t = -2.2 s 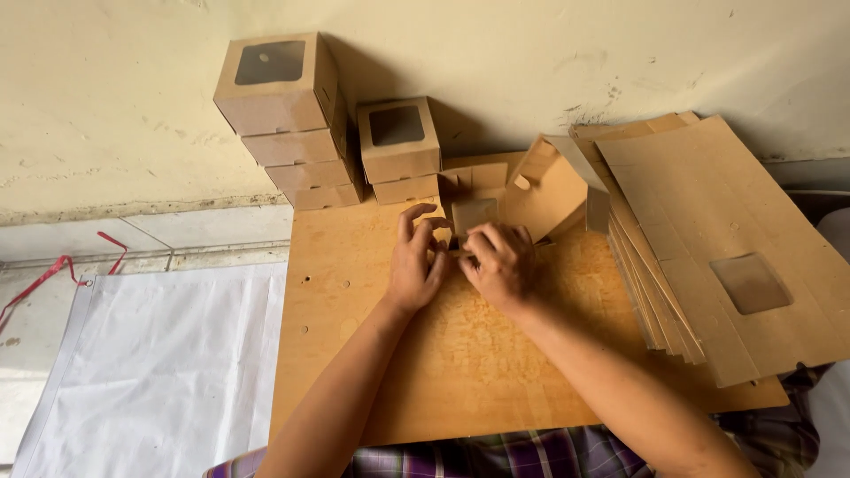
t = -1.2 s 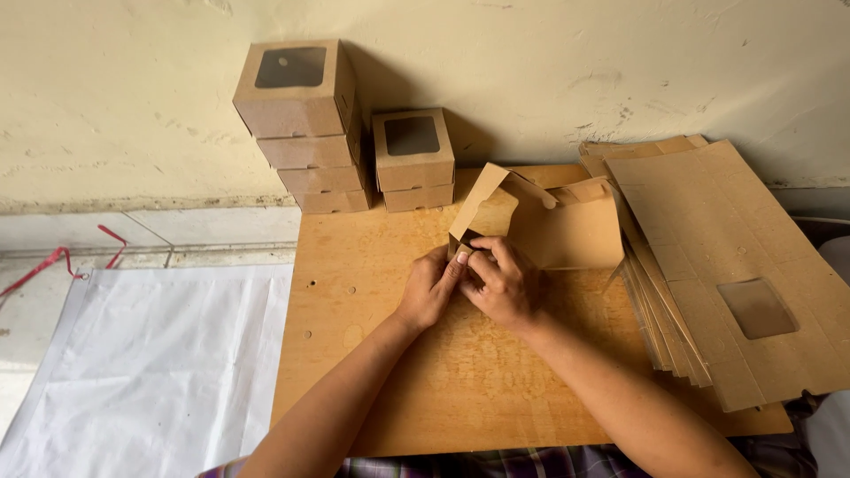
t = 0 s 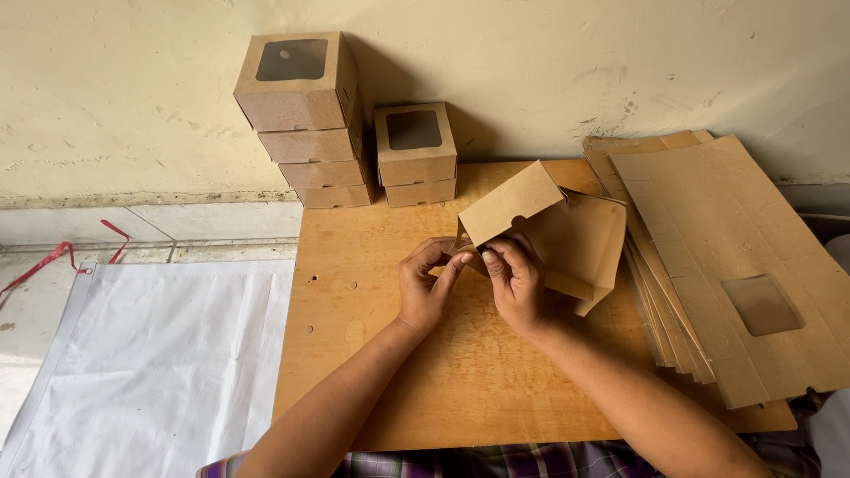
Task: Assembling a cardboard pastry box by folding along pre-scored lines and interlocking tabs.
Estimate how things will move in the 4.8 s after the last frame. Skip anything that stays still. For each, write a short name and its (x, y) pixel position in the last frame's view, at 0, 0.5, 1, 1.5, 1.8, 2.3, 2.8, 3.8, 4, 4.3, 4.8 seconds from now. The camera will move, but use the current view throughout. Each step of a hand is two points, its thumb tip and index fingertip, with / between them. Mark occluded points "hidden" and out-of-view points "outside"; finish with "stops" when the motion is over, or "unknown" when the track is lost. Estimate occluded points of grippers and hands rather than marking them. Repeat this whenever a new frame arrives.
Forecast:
brown cardboard pastry box with window: (545, 232) (540, 234) (543, 235) (532, 233) (527, 228) (528, 236) (538, 243) (555, 250) stops
left hand: (471, 252)/(467, 248) (474, 254)/(463, 262) (475, 256)/(467, 266) (483, 270)/(455, 267) (481, 267)/(455, 269) (469, 268)/(453, 271) (470, 261)/(452, 259) (450, 259)/(462, 229) (450, 261)/(458, 228) stops
right hand: (488, 248)/(482, 248) (478, 253)/(478, 249) (486, 252)/(488, 258) (477, 259)/(480, 265) (480, 260)/(481, 266) (474, 260)/(478, 267) (469, 262)/(473, 267) (466, 259)/(472, 265) (471, 264)/(478, 268) (468, 257)/(473, 262) (467, 256)/(476, 266)

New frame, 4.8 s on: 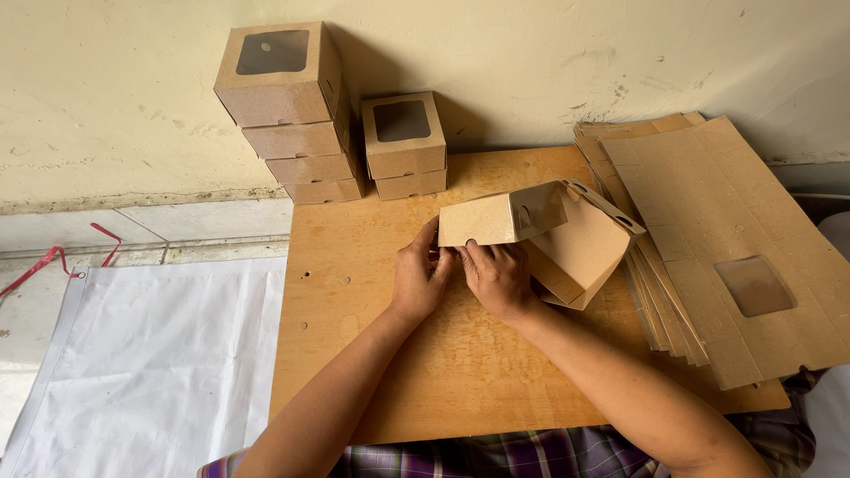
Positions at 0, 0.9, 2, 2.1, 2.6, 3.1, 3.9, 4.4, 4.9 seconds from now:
brown cardboard pastry box with window: (545, 235) (543, 241) (544, 239) (545, 234) (544, 240) (538, 242) (523, 226) (496, 227) (514, 223)
left hand: (448, 249)/(444, 216) (447, 245)/(443, 214) (446, 248)/(445, 216) (450, 246)/(450, 221) (448, 244)/(452, 253) (444, 236)/(452, 251) (420, 236)/(426, 239) (401, 234)/(415, 238) (435, 240)/(441, 226)
right hand: (460, 245)/(470, 255) (459, 245)/(464, 247) (463, 242)/(470, 252) (460, 246)/(470, 251) (458, 243)/(466, 244) (459, 252)/(462, 248) (447, 267)/(429, 255) (462, 248)/(473, 238) (476, 230)/(486, 235)

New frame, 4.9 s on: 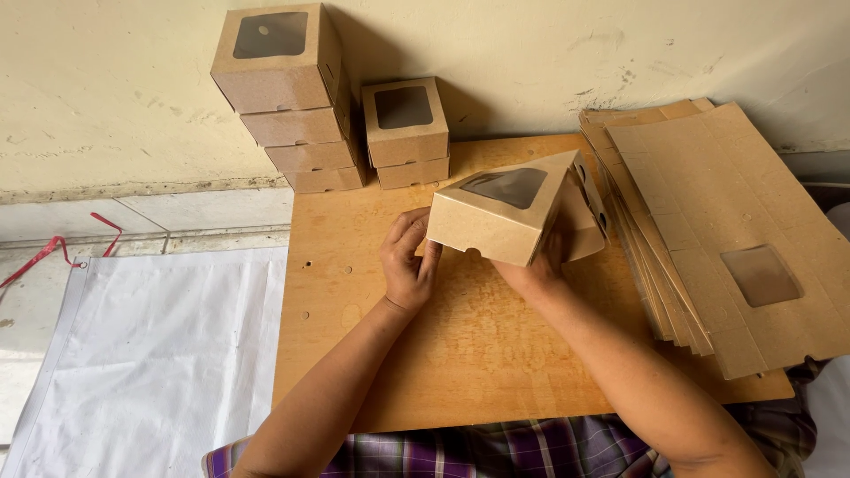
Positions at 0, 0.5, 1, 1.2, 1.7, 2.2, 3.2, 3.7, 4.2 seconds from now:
brown cardboard pastry box with window: (518, 212) (526, 183) (536, 179) (534, 179) (512, 188) (517, 201) (537, 224) (537, 212) (538, 220)
left hand: (437, 230)/(444, 215) (452, 228)/(458, 200) (465, 236)/(477, 206) (466, 240)/(475, 208) (472, 240)/(445, 189) (448, 222)/(448, 220) (456, 248)/(470, 213) (451, 240)/(484, 220) (451, 240)/(479, 216)
right hand: (479, 219)/(489, 225) (493, 227)/(492, 228) (491, 214)/(496, 222) (497, 213)/(499, 218) (473, 236)/(481, 237) (480, 234)/(486, 227) (479, 246)/(473, 226) (510, 229)/(489, 256) (485, 235)/(494, 238)

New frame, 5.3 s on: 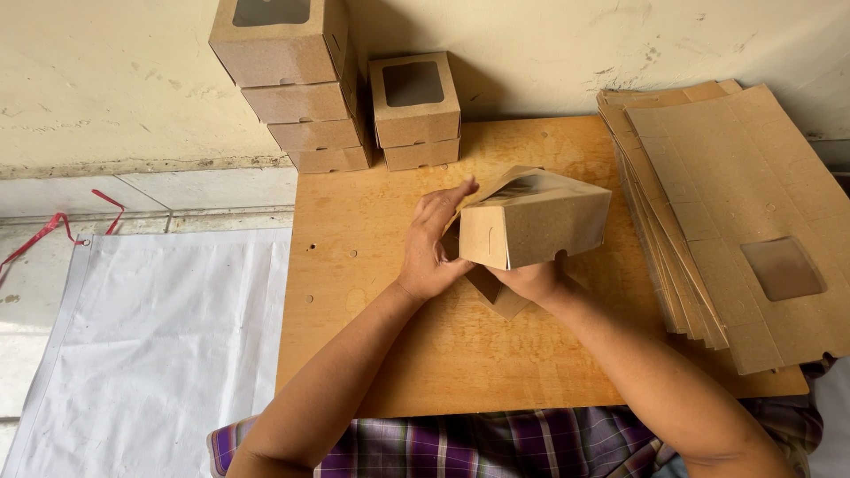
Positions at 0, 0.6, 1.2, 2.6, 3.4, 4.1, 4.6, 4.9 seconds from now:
brown cardboard pastry box with window: (527, 232) (516, 235) (492, 227) (477, 230) (515, 215) (527, 210) (508, 212) (501, 209)
left hand: (490, 255)/(473, 177) (464, 240)/(470, 199) (430, 205)/(444, 183) (449, 200)/(452, 193) (472, 211)/(472, 178) (478, 213)/(471, 170) (458, 192)/(466, 193) (452, 179)/(470, 186)
right hand: (477, 245)/(492, 212) (479, 225)/(516, 243) (507, 220)/(567, 137) (520, 193)/(505, 197) (573, 163)/(562, 142) (585, 158)/(579, 153) (525, 201)/(530, 191) (520, 195)/(521, 196)

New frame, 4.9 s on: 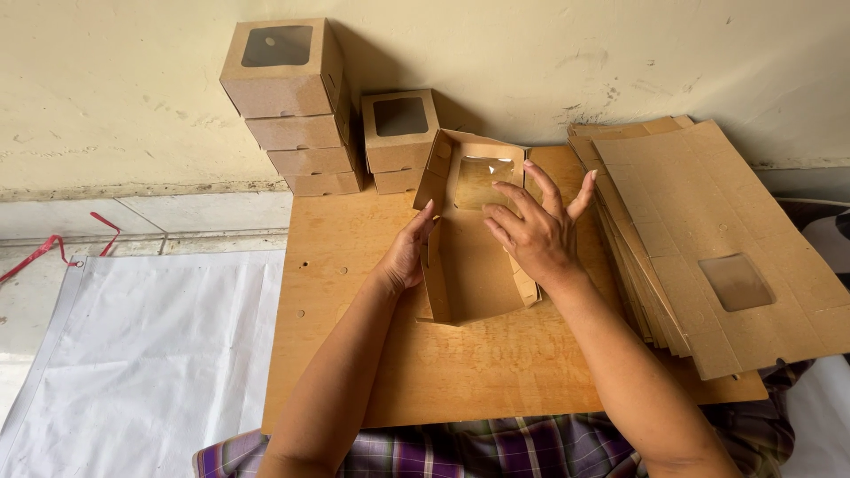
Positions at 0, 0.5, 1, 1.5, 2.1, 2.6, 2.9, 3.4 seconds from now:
brown cardboard pastry box with window: (475, 226) (480, 227) (478, 222) (491, 229) (497, 244) (489, 242) stops
left hand: (431, 199)/(450, 206) (437, 205)/(436, 208) (436, 208)/(451, 213) (466, 217)/(470, 240) (478, 261)/(486, 254) (473, 246)/(486, 241) (461, 244)/(464, 242) (473, 237)/(473, 244)
right hand: (491, 212)/(491, 213) (487, 218)/(496, 172) (515, 209)/(511, 156) (502, 213)/(498, 204) (494, 216)/(501, 197) (505, 224)/(507, 225) (509, 211)/(508, 223) (524, 192)/(547, 162)

